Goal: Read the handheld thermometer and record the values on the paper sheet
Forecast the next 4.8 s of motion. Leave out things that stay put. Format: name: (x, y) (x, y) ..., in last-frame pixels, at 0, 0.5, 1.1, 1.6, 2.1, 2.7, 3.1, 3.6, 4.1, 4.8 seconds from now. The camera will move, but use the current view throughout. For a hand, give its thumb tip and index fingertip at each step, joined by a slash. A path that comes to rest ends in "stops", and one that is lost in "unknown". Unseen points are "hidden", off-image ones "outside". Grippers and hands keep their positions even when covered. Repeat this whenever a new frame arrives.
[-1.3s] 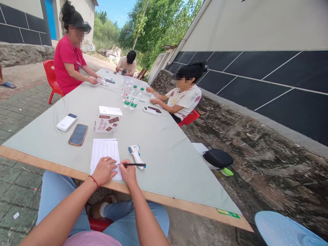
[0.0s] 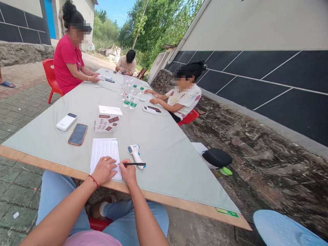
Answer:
white and blue infrared thermometer: (136, 154) (136, 154) (136, 154) (136, 154) (136, 154) (136, 154) (136, 154) (136, 150) (135, 145) (123, 139)
white Super Meal box: (108, 120) (108, 120) (108, 120) (108, 120) (108, 120) (107, 118) (109, 125) (112, 136) stops
black pen: (132, 164) (133, 164) (132, 164) (132, 164) (132, 169) (112, 163) (116, 160) stops
left hand: (117, 172)/(118, 169) (117, 172)/(118, 169) (117, 172)/(118, 169) (117, 172)/(118, 170) (116, 172)/(118, 169) (102, 130)/(94, 121) unknown
right hand: (122, 164)/(121, 165) (122, 163)/(122, 165) (122, 163)/(122, 165) (123, 163)/(123, 165) (128, 161)/(126, 158) (114, 164)/(113, 160) (111, 163)/(111, 160) (125, 157)/(125, 154) (132, 149)/(131, 149) (118, 140)/(116, 146)

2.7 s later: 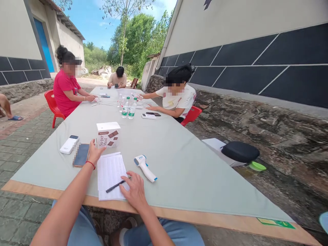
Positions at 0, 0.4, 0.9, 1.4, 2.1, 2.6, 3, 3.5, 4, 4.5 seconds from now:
white and blue infrared thermometer: (145, 168) (145, 168) (143, 163) (141, 158) (125, 156) stops
white Super Meal box: (108, 135) (111, 143) (114, 154) stops
right hand: (124, 183)/(122, 178) (120, 182)/(119, 179) (134, 173)/(134, 169) (139, 163)/(138, 163) (122, 157)/(121, 164) (122, 159)/(121, 166) (122, 159)/(121, 166) (122, 159)/(121, 167) stops

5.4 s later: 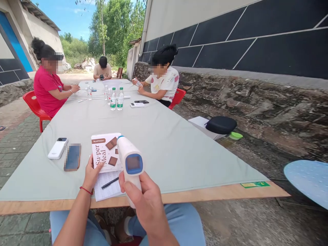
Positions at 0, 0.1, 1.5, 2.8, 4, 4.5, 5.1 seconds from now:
white and blue infrared thermometer: (131, 164) (131, 162) (145, 163) stops
white Super Meal box: (107, 152) (106, 152) (98, 136) stops
black pen: (111, 182) (111, 182) (112, 180) (141, 175) stops
left hand: (103, 161)/(98, 152) (103, 161)/(98, 153) (95, 144)/(88, 138) (131, 200)/(130, 184) stops
right hand: (122, 180)/(117, 173) (124, 174)/(120, 164) (123, 176)/(119, 179) (128, 177)/(128, 178) stops

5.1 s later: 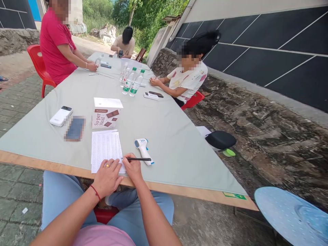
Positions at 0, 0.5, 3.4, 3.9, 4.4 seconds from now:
black pen: (136, 159) (137, 160) (112, 144) stops
left hand: (122, 177)/(122, 165) (122, 177)/(122, 165) (119, 175)/(121, 169) (109, 176)/(111, 171) unknown

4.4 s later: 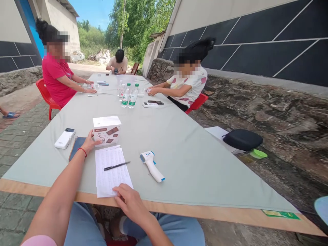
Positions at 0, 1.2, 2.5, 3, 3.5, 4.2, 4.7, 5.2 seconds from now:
white and blue infrared thermometer: (152, 166) (143, 153) hidden (121, 150) (121, 150) (140, 163) (153, 164) (143, 164)
white Super Meal box: hidden (111, 145) (111, 145) (111, 145) (111, 145) (112, 143) (108, 128) hidden
right hand: (118, 196)/(113, 195) (137, 157)/(136, 160) unknown

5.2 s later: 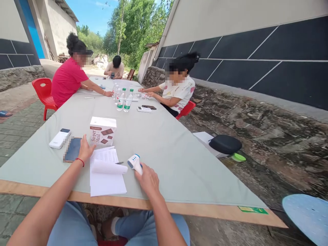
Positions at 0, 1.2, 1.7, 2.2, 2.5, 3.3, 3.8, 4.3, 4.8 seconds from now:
black pen: (119, 163) (143, 172) (139, 176) stops
right hand: (138, 172)/(139, 164) (126, 174)/(127, 174) (124, 176)/(125, 179) stops

